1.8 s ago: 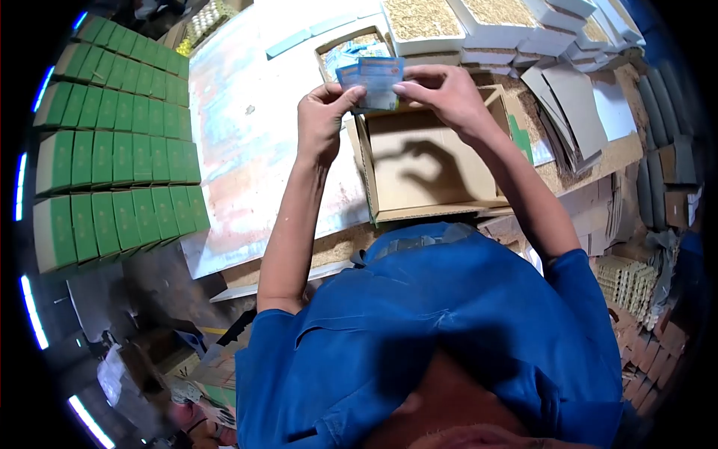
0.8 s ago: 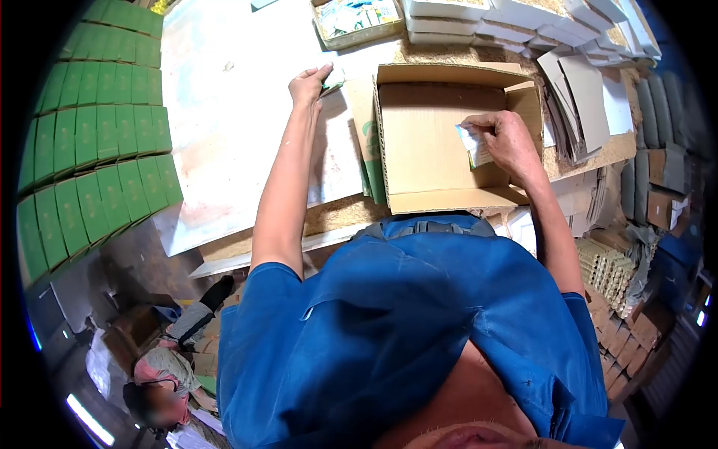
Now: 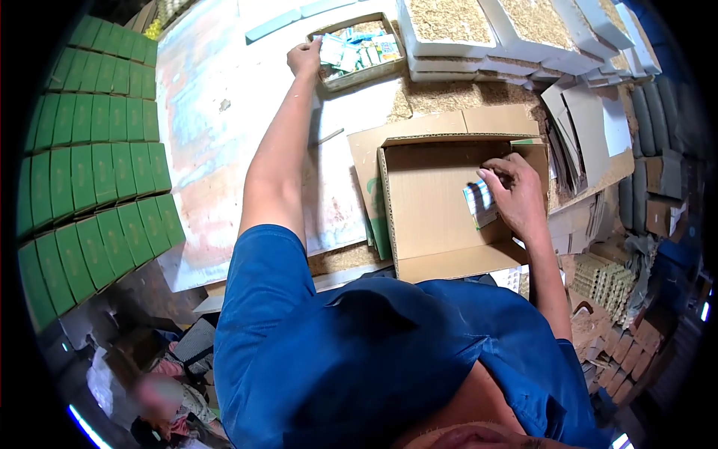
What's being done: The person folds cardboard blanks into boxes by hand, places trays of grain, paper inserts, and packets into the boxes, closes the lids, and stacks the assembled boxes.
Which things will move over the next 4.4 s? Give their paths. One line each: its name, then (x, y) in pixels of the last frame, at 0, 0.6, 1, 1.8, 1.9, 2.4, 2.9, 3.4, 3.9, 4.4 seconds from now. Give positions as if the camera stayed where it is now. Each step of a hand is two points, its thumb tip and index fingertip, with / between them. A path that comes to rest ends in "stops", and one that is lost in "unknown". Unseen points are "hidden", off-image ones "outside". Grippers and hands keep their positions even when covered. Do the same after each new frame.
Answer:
small blue and white packet: (480, 202) (285, 197) stops
green and brown cardboard box: (460, 204) (460, 204) (461, 203) (446, 203) (440, 198) (276, 203) (264, 202) stops
green and brown cardboard box: hidden hidden hidden hidden hidden (384, 263) (384, 263) (454, 231) (536, 279) (585, 386)
left hand: (323, 42)/(317, 53) (311, 53)/(291, 45) (367, 157)/(354, 134) (403, 205)/(369, 168) (396, 207)/(367, 172) (240, 240)/(237, 217) (232, 231)/(225, 219) (383, 218)/(361, 195) (373, 223)/(364, 205) (447, 290)/(452, 271)
right hand: (484, 173)/(490, 169) (558, 163)/(562, 145) (529, 184)/(515, 175) (490, 193)/(508, 159) (489, 189)/(495, 171) (322, 163)/(322, 151) (338, 186)/(328, 160) (524, 169)/(532, 157) (575, 142)/(569, 125) (600, 147)/(594, 133)

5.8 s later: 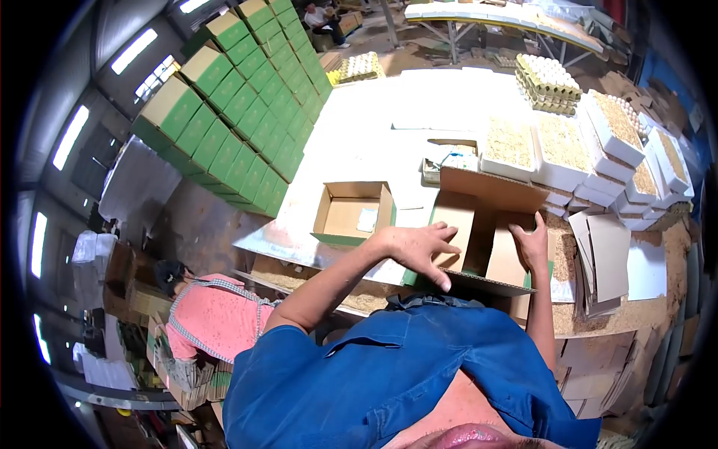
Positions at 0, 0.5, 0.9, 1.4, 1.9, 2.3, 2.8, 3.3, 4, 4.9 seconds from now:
green and brown cardboard box: (485, 233) (475, 234) (457, 253) (486, 240) (477, 263) (483, 246) (488, 237) (483, 239) (446, 248) (477, 250)
white foam tray of grain: (561, 147) (561, 147) (561, 147) (561, 147) (561, 147) (561, 147) (558, 148) (558, 172) (519, 235) (483, 241)
left hand: (442, 292)/(454, 249) (455, 235)/(427, 187) (454, 234)/(440, 197) (445, 217)/(444, 196) (416, 218)/(421, 226) (424, 228)/(427, 235) (446, 233)/(445, 221) (443, 232)/(443, 217) (441, 228)/(443, 214) (443, 230)/(438, 206)
right hand: (513, 226)/(524, 208) (555, 188)/(553, 174) (524, 249)/(520, 241) (507, 271)/(526, 257) (495, 306)/(514, 274) (514, 201)/(529, 223) (569, 157)/(572, 169) (577, 191)/(570, 193) (566, 238)/(556, 237) (517, 237)/(522, 231)

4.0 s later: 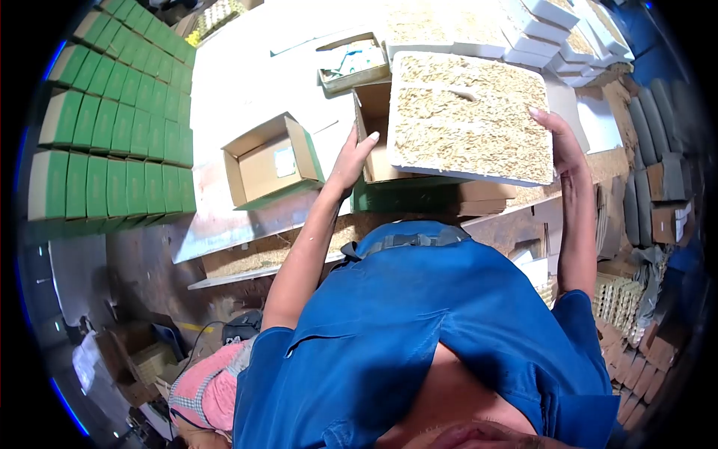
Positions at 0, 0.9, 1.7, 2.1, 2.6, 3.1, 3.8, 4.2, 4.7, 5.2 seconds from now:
small blue and white packet: hidden hidden (332, 55) (333, 57) (327, 51) (334, 87) (382, 119) (405, 136) (253, 186) (253, 186)
green and brown cardboard box: (387, 157) (423, 146) (423, 146) (423, 146) (423, 146) (423, 146) (423, 146) (423, 146) (423, 146) (421, 137)
white foam tray of grain: (471, 117) (425, 134) (422, 145) (422, 145) (422, 145) (422, 145) hidden hidden hidden hidden
grey paper insert sheet: (567, 107) (567, 107) (567, 107) (553, 108) (587, 71) (433, 118) (425, 141) stops
left hand: (374, 137)/(368, 121) (377, 138)/(359, 113) (335, 78)/(330, 68) (342, 68)/(335, 64) (326, 53)/(318, 57) (333, 91)/(330, 96) (407, 140)/(403, 139) (401, 132)/(411, 117) (340, 115)/(339, 104) (387, 150)/(363, 119)
right hand: (534, 110)/(516, 109) (465, 119)/(466, 110) (546, 121)/(562, 109) (552, 132)/(563, 124) (600, 90)/(597, 82) (442, 160)/(449, 161) (445, 161)/(444, 149) (453, 162)/(453, 156) (514, 116)/(513, 98) (452, 141)/(467, 119)

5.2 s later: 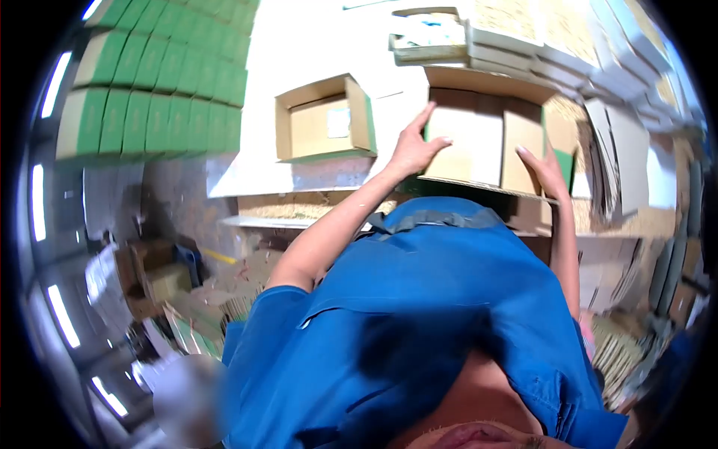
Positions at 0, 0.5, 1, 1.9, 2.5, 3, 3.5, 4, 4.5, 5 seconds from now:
green and brown cardboard box: (325, 120) (325, 120) (311, 129) hidden hidden hidden (365, 132) stops
green and brown cardboard box: (487, 137) (478, 130) (358, 88) (315, 128) (301, 131) (309, 121) stops
flat green and brown cardboard blank: hidden hidden (489, 152) (489, 152) (489, 152) (489, 152) (489, 152) (492, 167) (480, 111) (496, 131)
left hand: (449, 142)/(430, 102) (395, 130)/(392, 107) (293, 130)/(301, 136) (286, 133)/(296, 136) (288, 127)/(300, 132) (290, 127)/(300, 132) (253, 145)/(259, 142) (420, 161)/(412, 142) (390, 130)/(379, 108) (383, 120)/(389, 107)
right hand: (518, 152)/(539, 131) (526, 151)/(521, 146) (412, 94)/(409, 92) (361, 132)/(384, 113) (346, 132)/(363, 140) (347, 122)/(360, 133) (529, 143)/(543, 137) (546, 182)/(563, 174) (583, 141)/(588, 133) (609, 134)/(604, 131)

